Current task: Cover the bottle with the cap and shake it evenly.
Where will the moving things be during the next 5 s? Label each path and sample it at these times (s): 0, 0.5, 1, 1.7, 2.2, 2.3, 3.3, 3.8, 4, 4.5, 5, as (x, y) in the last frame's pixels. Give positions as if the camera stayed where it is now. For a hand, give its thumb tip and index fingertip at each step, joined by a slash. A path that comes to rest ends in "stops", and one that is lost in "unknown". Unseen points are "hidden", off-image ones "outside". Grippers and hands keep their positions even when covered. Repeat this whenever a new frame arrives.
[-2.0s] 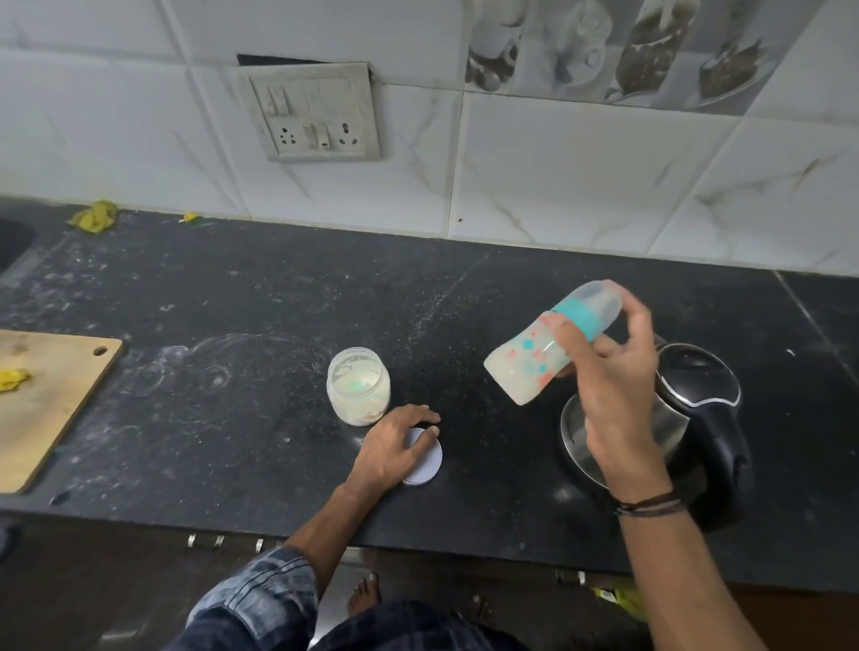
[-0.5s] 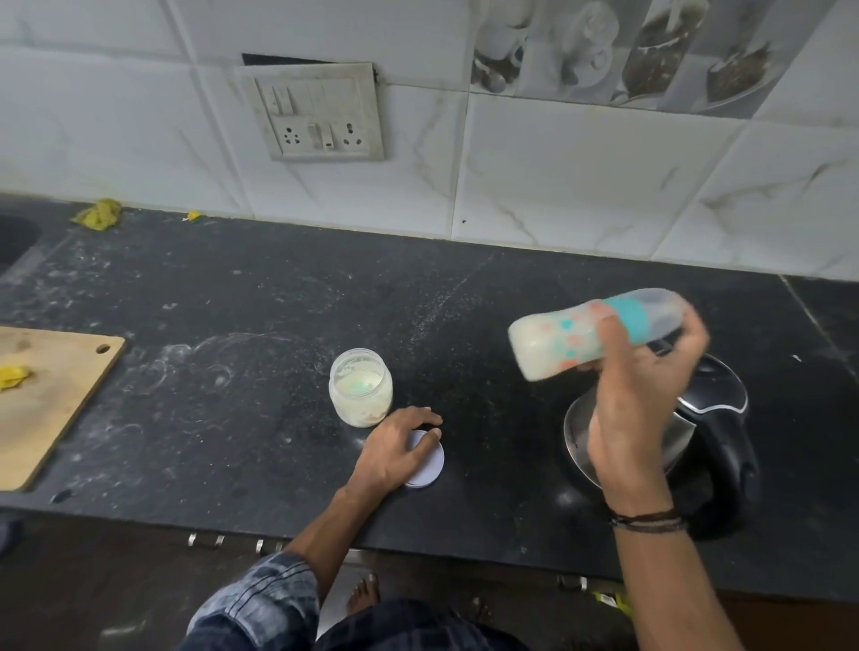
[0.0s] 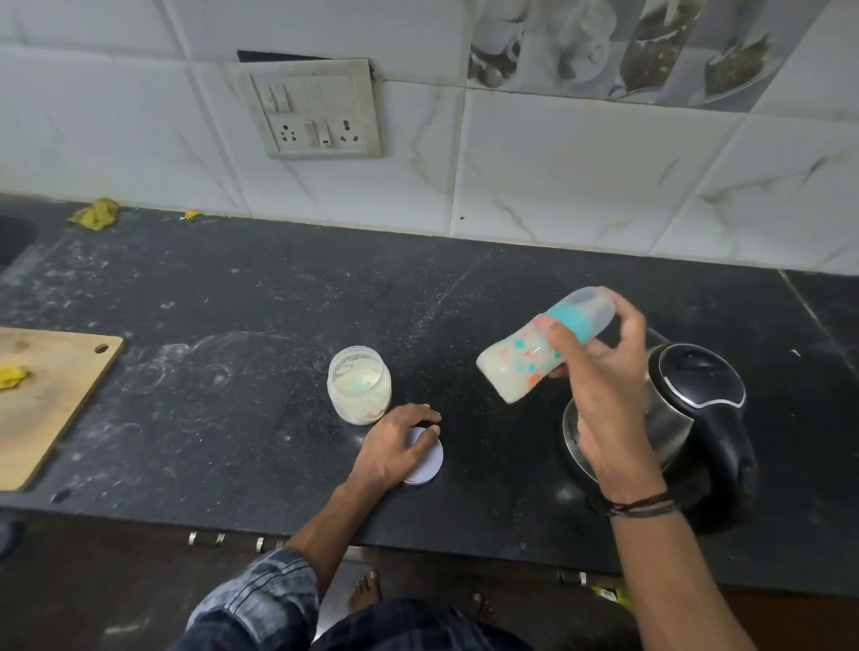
baby bottle with teal collar and clear cap: (545, 344) (537, 343) (564, 327) (534, 353) (539, 350) (551, 347) (579, 327) (577, 328) (530, 356) (528, 356) (561, 329)
right hand: (548, 316)/(598, 291) (547, 311)/(601, 284) (560, 303)/(613, 285) (533, 328)/(589, 298) (547, 322)/(599, 295) (552, 321)/(605, 298) (573, 306)/(627, 289) (573, 308)/(628, 293) (526, 334)/(578, 297) (532, 327)/(579, 293) (556, 309)/(610, 288)

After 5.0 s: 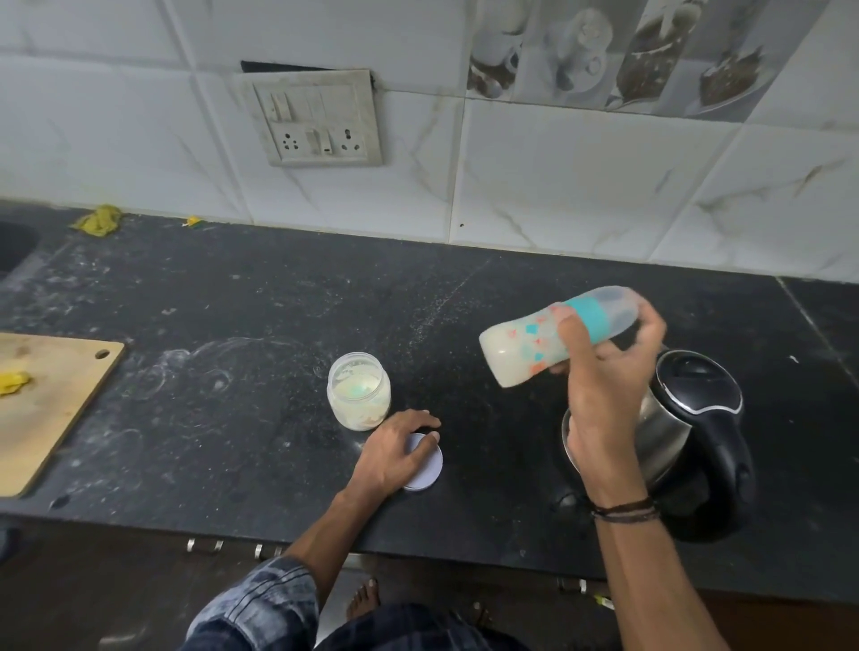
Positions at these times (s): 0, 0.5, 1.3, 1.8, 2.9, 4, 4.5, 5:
baby bottle with teal collar and clear cap: (558, 336) (560, 349) (539, 356) (529, 361) (548, 351) (573, 337) (542, 363) (528, 364)
right hand: (553, 315)/(607, 294) (563, 325)/(607, 301) (537, 329)/(586, 295) (536, 328)/(577, 294) (550, 326)/(591, 297) (573, 313)/(619, 296) (542, 338)/(591, 304) (532, 334)/(579, 299)

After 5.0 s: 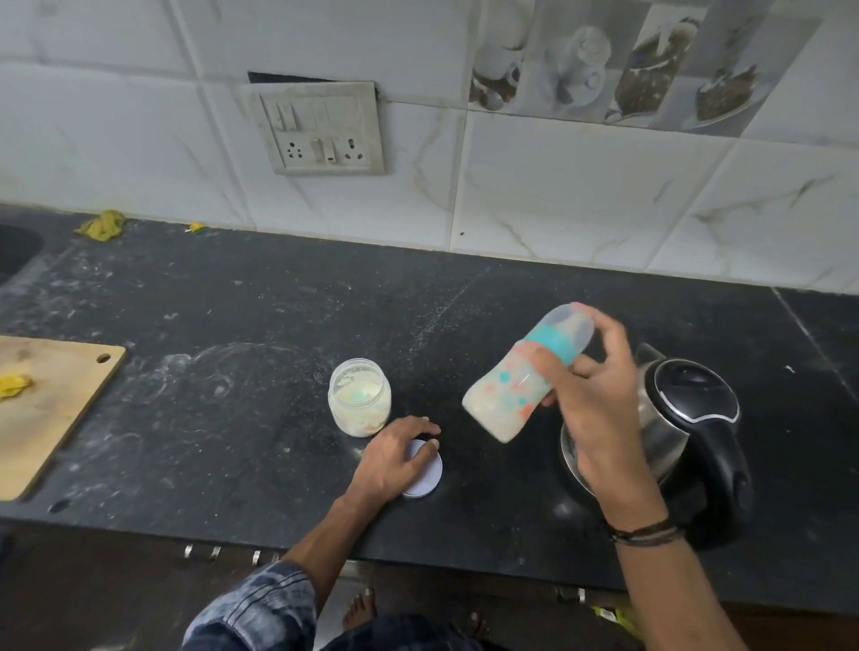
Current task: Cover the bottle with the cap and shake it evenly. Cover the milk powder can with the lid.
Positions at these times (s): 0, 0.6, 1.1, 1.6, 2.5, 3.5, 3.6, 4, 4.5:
baby bottle with teal collar and clear cap: (529, 372) (511, 385) (541, 363) (584, 345) (555, 353) (486, 403) stops
left hand: (432, 441)/(438, 430) (432, 442)/(437, 431) (432, 441)/(437, 429) (432, 439)/(437, 429) (431, 440)/(437, 429) (433, 440)/(438, 430) (432, 441)/(438, 430) (435, 440)/(439, 429) (403, 451)/(406, 435)
right hand: (533, 342)/(579, 308) (516, 357)/(557, 328) (550, 334)/(587, 312) (587, 322)/(626, 313) (562, 324)/(603, 307) (466, 416)/(496, 365) (467, 418)/(495, 367) (468, 428)/(518, 382) (433, 472)/(447, 435)

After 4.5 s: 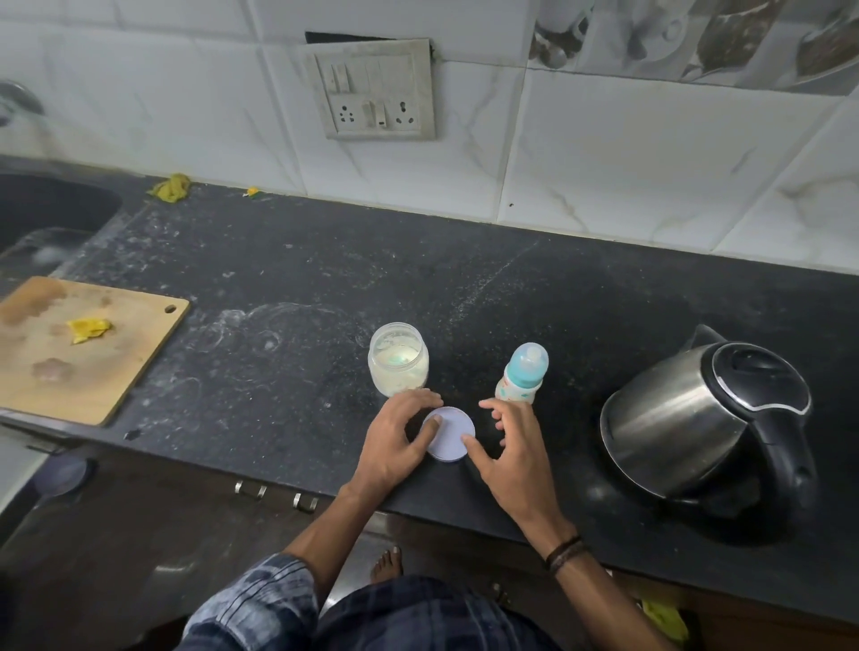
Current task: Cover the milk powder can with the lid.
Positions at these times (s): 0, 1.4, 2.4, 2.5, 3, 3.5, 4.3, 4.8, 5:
round pale lavender jar lid: (448, 434) (427, 355) (392, 342) stops
left hand: (437, 415)/(441, 401) (411, 379)/(378, 332) (418, 381)/(385, 331) (419, 380)/(384, 331) (416, 379)/(385, 333) (416, 381)/(383, 331) (415, 382)/(383, 330) (418, 387)/(382, 333) (421, 387)/(383, 333)
right hand: (465, 439)/(481, 404) (406, 381)/(433, 315) (364, 363)/(389, 314) (360, 362)/(395, 316) (387, 364)/(397, 303) (379, 369)/(389, 319) (381, 365)/(385, 314) (372, 363)/(391, 327) (369, 357)/(393, 327)

